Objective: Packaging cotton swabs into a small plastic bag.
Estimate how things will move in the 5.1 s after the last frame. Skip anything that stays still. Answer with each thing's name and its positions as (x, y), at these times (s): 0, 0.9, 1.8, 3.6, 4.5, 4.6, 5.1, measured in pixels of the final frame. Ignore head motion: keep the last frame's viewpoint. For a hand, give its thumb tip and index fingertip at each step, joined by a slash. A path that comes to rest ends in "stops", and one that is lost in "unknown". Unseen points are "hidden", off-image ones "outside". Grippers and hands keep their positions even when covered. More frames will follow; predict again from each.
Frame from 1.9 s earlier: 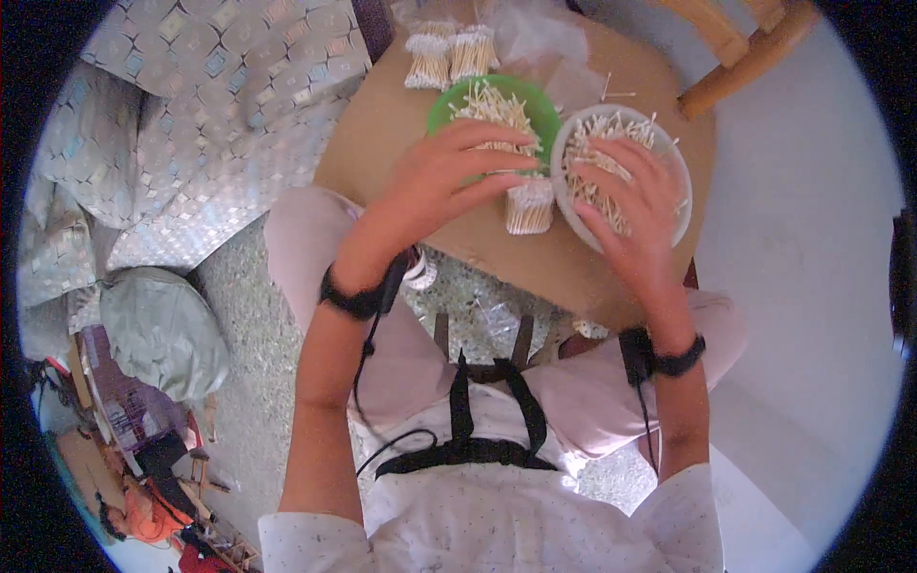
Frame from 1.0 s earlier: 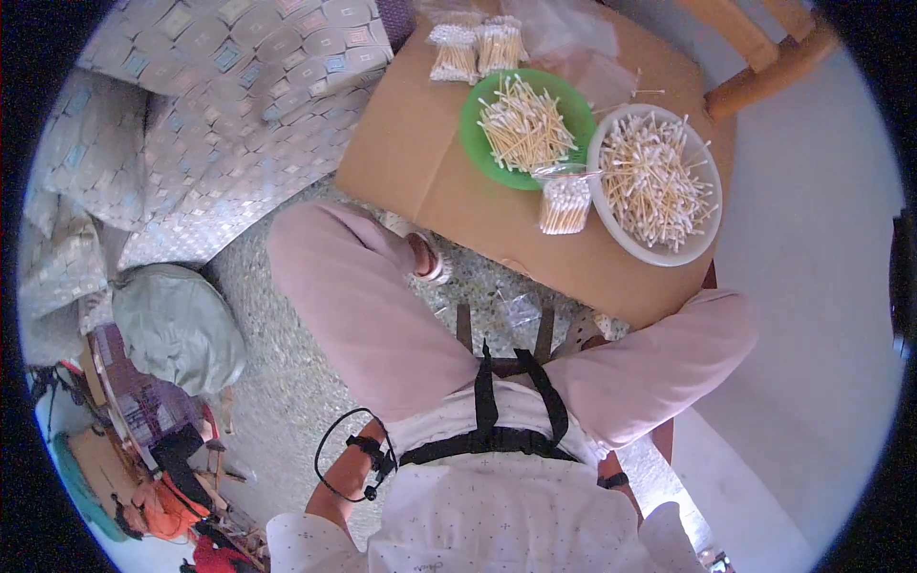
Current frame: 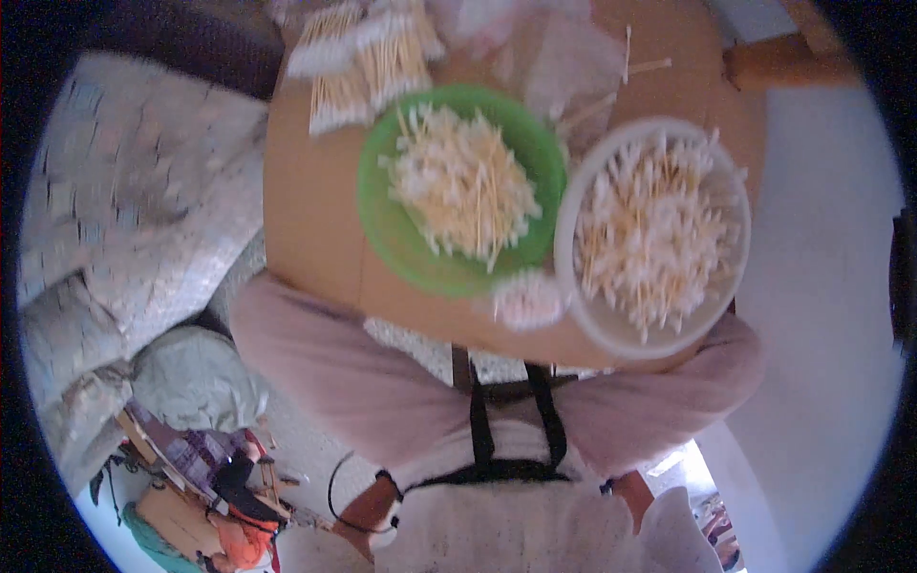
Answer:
wooden cotton swab: hidden hidden hidden hidden (710, 150) (688, 148) (706, 215)
left hand: (382, 419)/(386, 410) (334, 409)/(337, 400) (302, 410)/(304, 402) (325, 340)/(290, 308) (325, 333)/(307, 310) (325, 330)/(311, 308) (621, 283)/(636, 234)
right hand: (687, 423)/(684, 417) (671, 439)/(670, 432) (677, 449)/(677, 441) (617, 215)/(633, 161) (699, 168)/(689, 138) (694, 169)/(676, 138) (711, 215)/(691, 141)

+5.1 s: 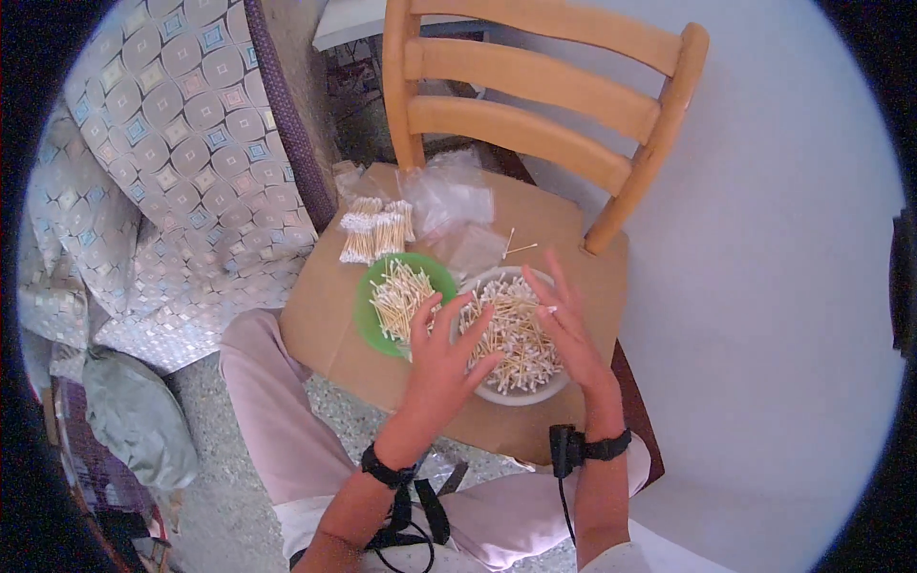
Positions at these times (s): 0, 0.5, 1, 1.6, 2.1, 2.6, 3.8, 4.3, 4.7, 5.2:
wooden cotton swab: (546, 309) (535, 311) (512, 320) (499, 337) (468, 324) (482, 340) (441, 331) hidden hidden hidden
left hand: (492, 355)/(494, 317) (492, 347)/(499, 319) (481, 335)/(482, 324) (479, 355)/(479, 346) (457, 333)/(458, 323) (475, 345)/(475, 335) (419, 344)/(422, 331) (422, 350)/(424, 338) (444, 346)/(447, 327) (484, 350)/(483, 323)
right hand: (543, 304)/(532, 270) (521, 315)/(499, 296) (515, 315)/(495, 297) (499, 336)/(499, 328) (492, 332)/(493, 322) (488, 347)/(487, 332) (462, 346)/(463, 335) (465, 345)/(467, 325) (511, 334)/(515, 319) (505, 320)/(494, 309)

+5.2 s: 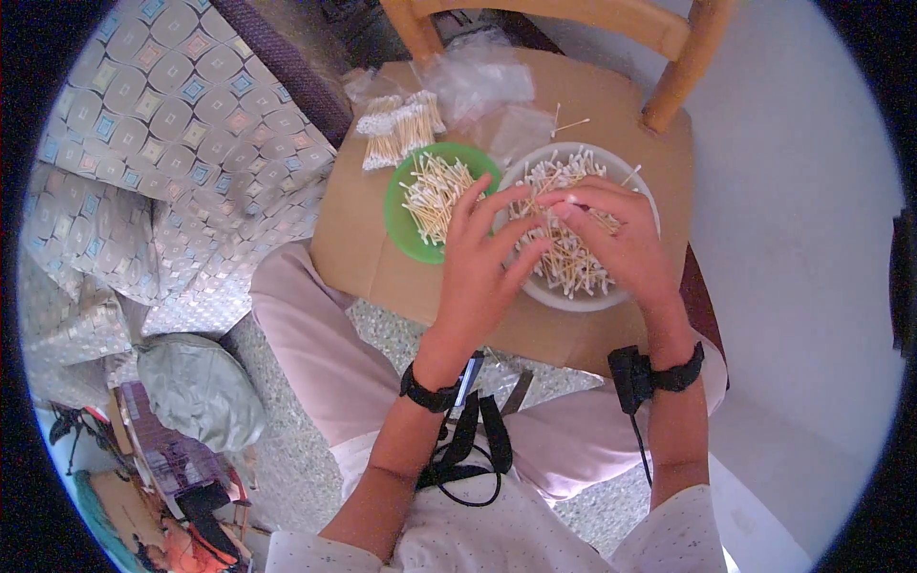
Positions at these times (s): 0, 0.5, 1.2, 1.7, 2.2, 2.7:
wooden cotton swab: (559, 206) (539, 218) (513, 230) (529, 222) (487, 224) (472, 235)
left hand: (538, 250)/(534, 218) (520, 244)/(511, 236) (506, 235)/(503, 228) (505, 235)/(508, 221) (471, 225)/(455, 200) (458, 240)/(451, 226)
right hand: (560, 212)/(545, 200) (542, 227)/(533, 219) (521, 250)/(529, 241) (536, 226)/(540, 216) (524, 240)/(521, 232) (512, 258)/(506, 239)

